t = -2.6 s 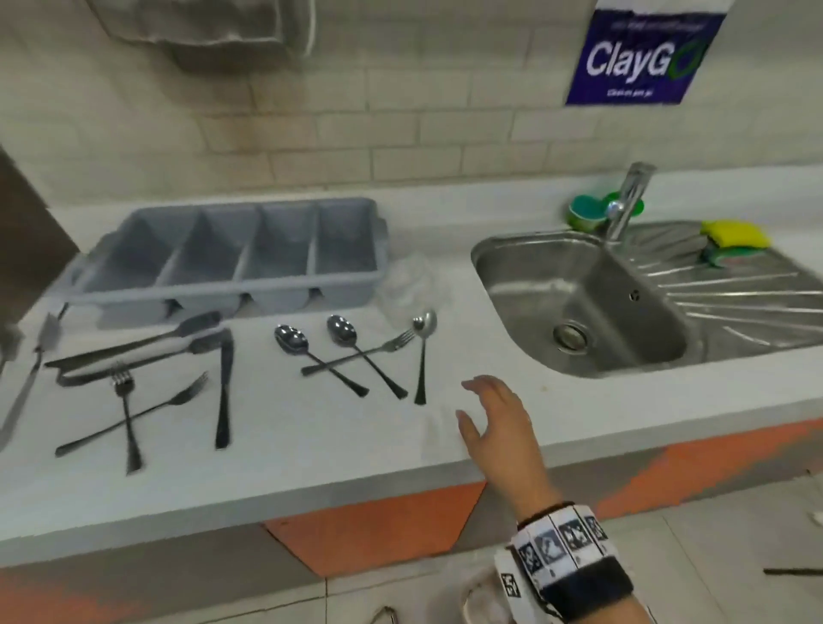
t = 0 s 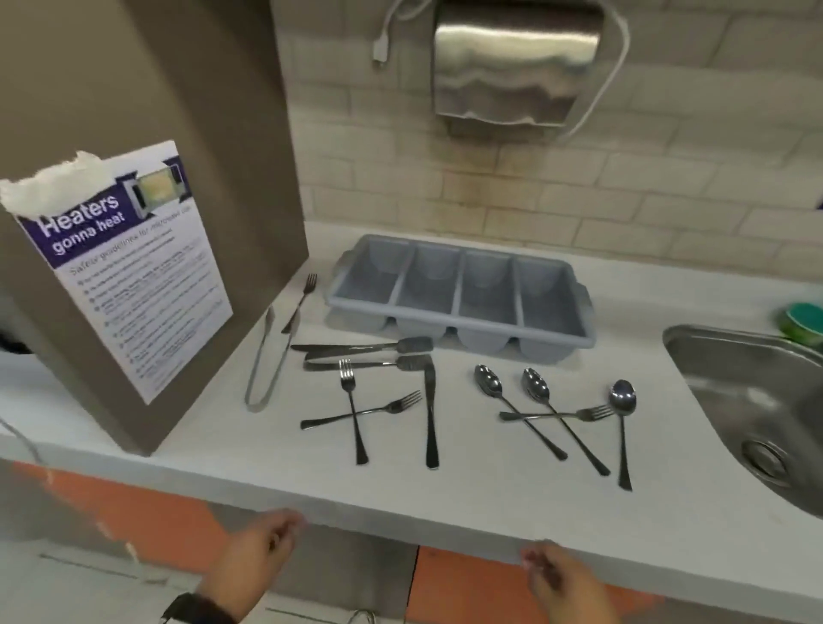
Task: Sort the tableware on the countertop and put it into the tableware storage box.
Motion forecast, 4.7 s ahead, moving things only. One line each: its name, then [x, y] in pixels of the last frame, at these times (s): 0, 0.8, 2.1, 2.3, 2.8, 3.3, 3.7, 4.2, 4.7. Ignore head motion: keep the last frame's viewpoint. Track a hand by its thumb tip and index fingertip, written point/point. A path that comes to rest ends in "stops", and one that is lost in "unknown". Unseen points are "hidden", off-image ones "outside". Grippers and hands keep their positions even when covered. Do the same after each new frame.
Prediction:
flat-tipped metal tongs: [373, 356] [379, 354] [382, 266] [376, 266] [388, 285] stops
steel table knife: [431, 414] [461, 408] [432, 303] stops
steel spoon: [517, 412] [517, 412] [517, 412] [517, 412] [513, 414] [525, 403] [518, 293] [487, 303] [487, 303]
steel spoon: [562, 419] [562, 419] [562, 419] [562, 419] [562, 419] [562, 419] [562, 419] [562, 419] [538, 418]
steel fork: [363, 412] [363, 412] [363, 412] [363, 412] [363, 412] [363, 412] [363, 412] [368, 413] [425, 322]

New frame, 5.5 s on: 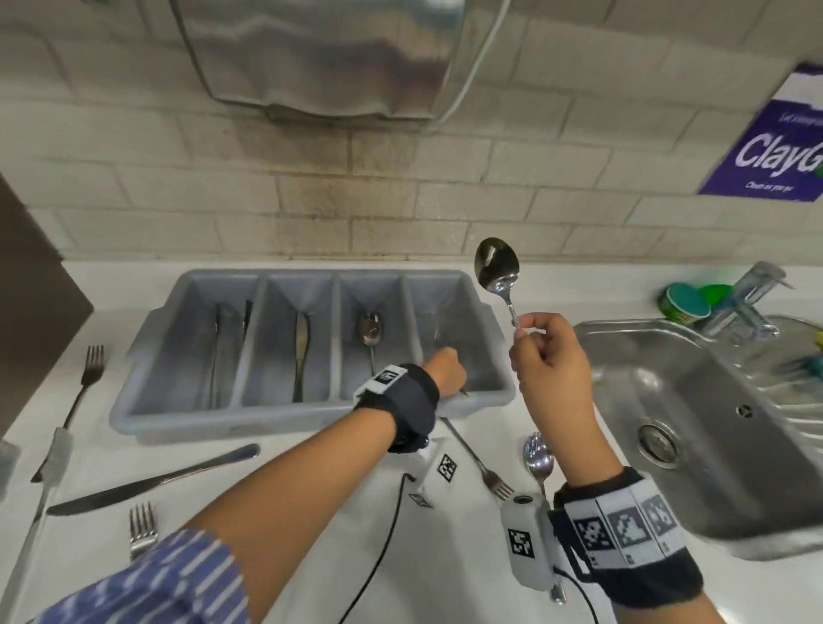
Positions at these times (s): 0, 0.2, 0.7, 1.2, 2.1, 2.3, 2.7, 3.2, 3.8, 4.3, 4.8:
steel table knife: [154, 481] [154, 481] [149, 488] [147, 485] [294, 351] [300, 347] [308, 355] stops
steel spoon: [512, 309] [493, 310] [370, 343] [343, 362] hidden hidden hidden hidden hidden hidden hidden
steel spoon: [545, 502] [545, 502] [545, 502] [545, 502] [545, 502] [545, 502] [545, 502] [545, 502] [580, 483] [392, 332] [371, 334]
steel fork: [444, 360] [444, 360] [432, 344] stops
steel fork: [144, 540] [144, 540] [144, 540] [118, 622] [74, 496] [128, 437] [391, 291] [439, 334] [439, 345] stops
steel fork: [478, 463] [478, 463] [478, 463] [478, 463] [478, 463] [478, 463] [478, 463] [478, 463] [471, 472] [354, 463] hidden
left hand: [450, 378]/[465, 379] [453, 363]/[455, 352] [177, 491]/[197, 485] outside [38, 553]/[42, 559] [92, 491]/[100, 487] [385, 337]/[386, 308] [467, 357]/[463, 348] [454, 460]/[463, 459] [349, 475]/[362, 476] unknown
right hand: [522, 335]/[514, 325] [516, 339]/[496, 318] [374, 360]/[373, 354] [185, 475]/[175, 461] [283, 361]/[285, 354] [294, 369]/[300, 371] [462, 394]/[440, 381] [557, 492]/[568, 497] [572, 493]/[580, 508] [406, 347]/[397, 341] unknown

